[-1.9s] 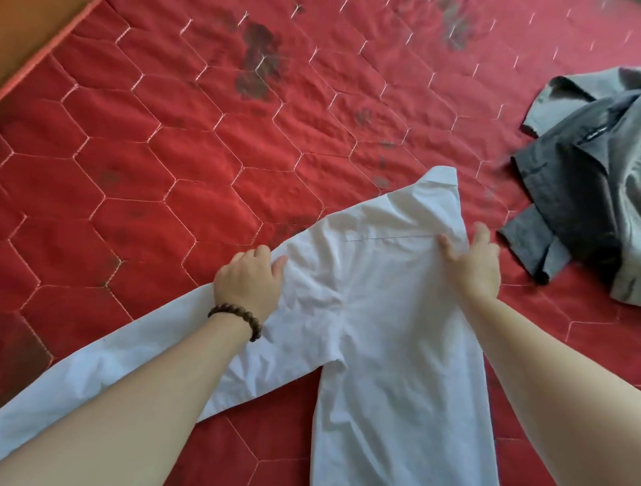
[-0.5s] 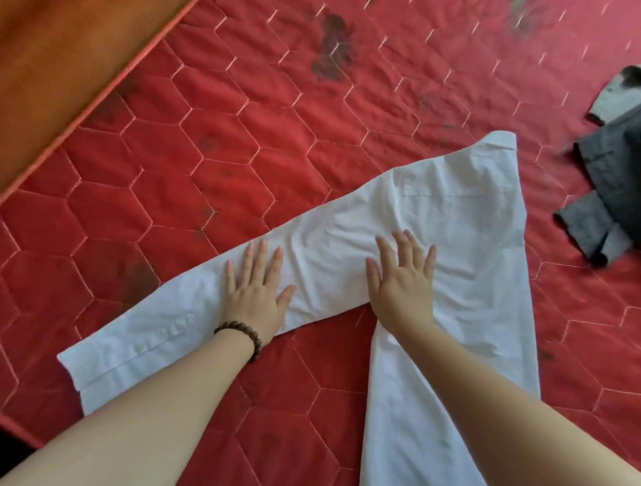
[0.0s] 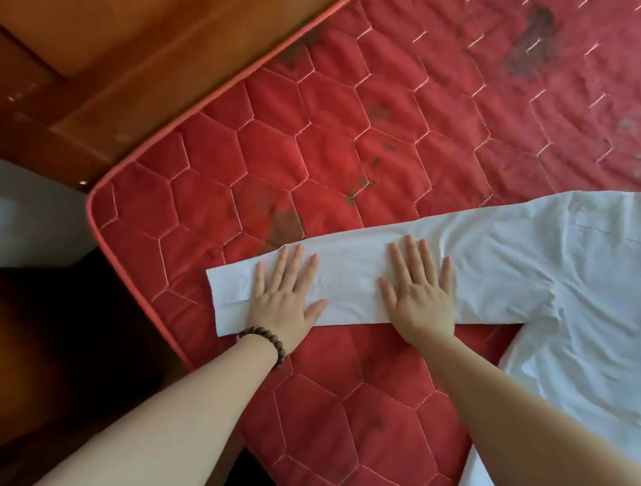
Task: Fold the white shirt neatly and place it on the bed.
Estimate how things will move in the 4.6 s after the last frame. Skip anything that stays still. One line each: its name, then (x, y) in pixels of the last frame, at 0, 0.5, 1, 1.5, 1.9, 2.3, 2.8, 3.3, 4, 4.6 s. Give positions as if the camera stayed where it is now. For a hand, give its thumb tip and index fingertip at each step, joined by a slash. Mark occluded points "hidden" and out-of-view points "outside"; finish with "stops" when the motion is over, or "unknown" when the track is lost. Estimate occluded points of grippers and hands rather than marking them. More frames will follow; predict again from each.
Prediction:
white long-sleeved shirt: (571, 311) (506, 295) (542, 295) outside outside (607, 360) (628, 364) (612, 344) (621, 360) (598, 336)
left hand: (322, 297)/(311, 253) (269, 327)/(264, 281) (243, 266)/(263, 253) (541, 315)/(500, 238) (563, 326)/(580, 272) (562, 318)/(601, 280) (568, 324)/(623, 288) (534, 320)/(558, 273) (633, 343)/outside outside
right hand: (386, 278)/(398, 243) (293, 293)/(298, 257) (265, 289)/(269, 242) (602, 271)/(610, 203) outside outside outside outside outside outside

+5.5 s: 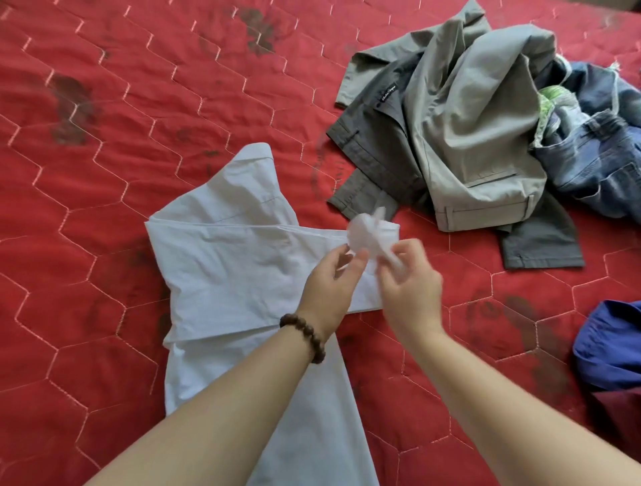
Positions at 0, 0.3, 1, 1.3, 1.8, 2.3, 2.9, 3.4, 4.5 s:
white long-sleeved shirt: (250, 311) (264, 321) (237, 322) (237, 319) (242, 317) (241, 337) (259, 409) (256, 461) (238, 330)
left hand: (369, 249)/(367, 251) (254, 252)/(255, 253) (165, 292)/(161, 298) (164, 281)/(154, 287) (219, 311)/(227, 282) (226, 327)/(202, 288) outside/(258, 438) outside (194, 392)/(189, 395)
right hand: (383, 262)/(386, 257) (282, 303)/(284, 268) (278, 274)/(303, 240) (292, 253)/(300, 261) (246, 296)/(246, 267) (251, 315)/(263, 275) (275, 476)/(274, 426) outside (309, 360)/(314, 369)

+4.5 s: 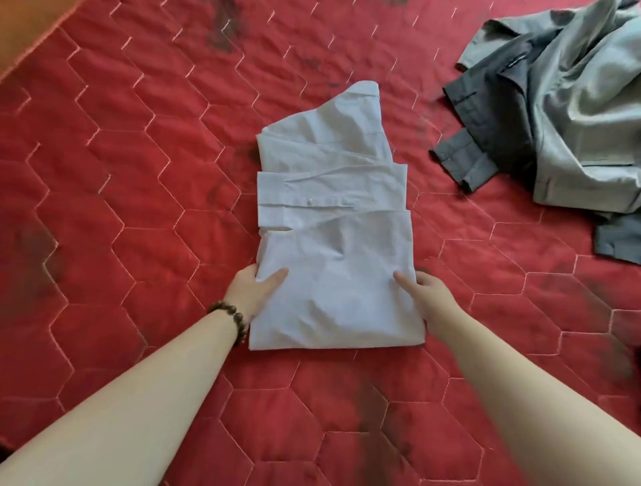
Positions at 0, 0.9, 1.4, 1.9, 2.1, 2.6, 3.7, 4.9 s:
white long-sleeved shirt: (335, 230) (332, 221) (332, 225) (333, 228) (334, 226) (331, 229) (319, 204) (316, 215)
left hand: (290, 269)/(282, 273) (322, 280)/(321, 260) (293, 283)/(290, 250) (243, 285)/(274, 264) (242, 281)/(281, 267) (272, 269)/(276, 275) (253, 222)/(251, 241) (320, 247)/(309, 216)
right hand: (390, 273)/(390, 284) (330, 268)/(328, 244) (382, 272)/(399, 239) (416, 297)/(390, 264) (432, 285)/(393, 260) (413, 283)/(389, 280) (382, 198)/(392, 210) (329, 234)/(325, 209)

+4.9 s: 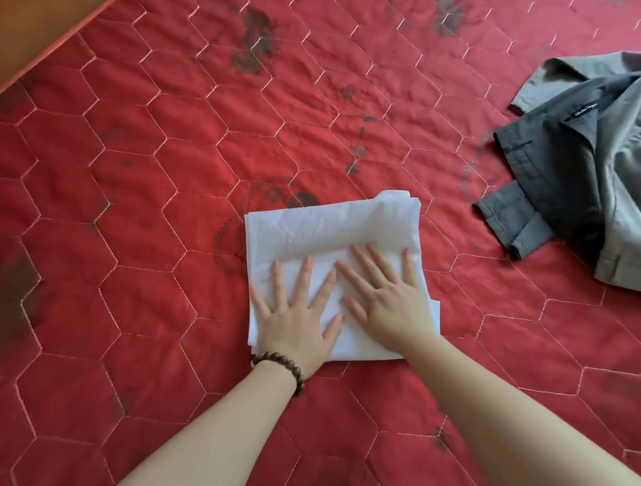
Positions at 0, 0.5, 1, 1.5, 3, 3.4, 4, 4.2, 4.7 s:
white long-sleeved shirt: (335, 271) (341, 278) (337, 282) (346, 276) (316, 419) (320, 373) (331, 365) (295, 318) (298, 340)
left hand: (338, 312)/(327, 271) (340, 310)/(323, 267) (448, 348)/(394, 293) (298, 369)/(340, 321) (227, 259)/(233, 267) (251, 289)/(249, 259) (297, 277)/(265, 282) (242, 284)/(214, 304) (254, 333)/(247, 341)
right hand: (349, 295)/(347, 262) (364, 254)/(358, 222) (385, 229)/(372, 195) (415, 321)/(429, 292) (392, 280)/(404, 260) (389, 277)/(394, 272) (358, 267)/(381, 274) (313, 234)/(328, 214) (362, 298)/(379, 307)

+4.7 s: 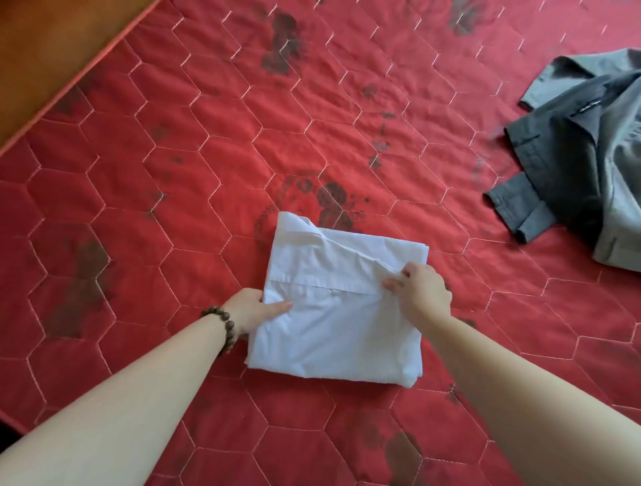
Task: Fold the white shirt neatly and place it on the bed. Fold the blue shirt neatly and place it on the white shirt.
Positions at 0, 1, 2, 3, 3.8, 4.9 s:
white long-sleeved shirt: (339, 306) (335, 288) (335, 283) (310, 258) (336, 256) (336, 256)
left hand: (294, 304)/(286, 312) (324, 278)/(324, 243) (328, 314)/(324, 278) (304, 314)/(293, 266) outside outside
right hand: (385, 276)/(400, 283) (334, 283)/(337, 254) (351, 315)/(359, 281) (372, 316)/(354, 266) unknown

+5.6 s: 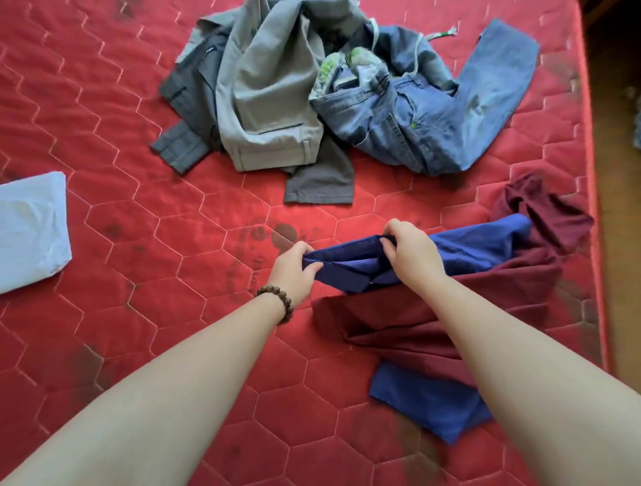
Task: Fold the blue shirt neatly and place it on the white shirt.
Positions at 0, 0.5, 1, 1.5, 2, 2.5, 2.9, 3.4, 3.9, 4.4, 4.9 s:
dark blue button-up shirt: (421, 256) (491, 189) hidden hidden hidden hidden hidden hidden hidden hidden hidden

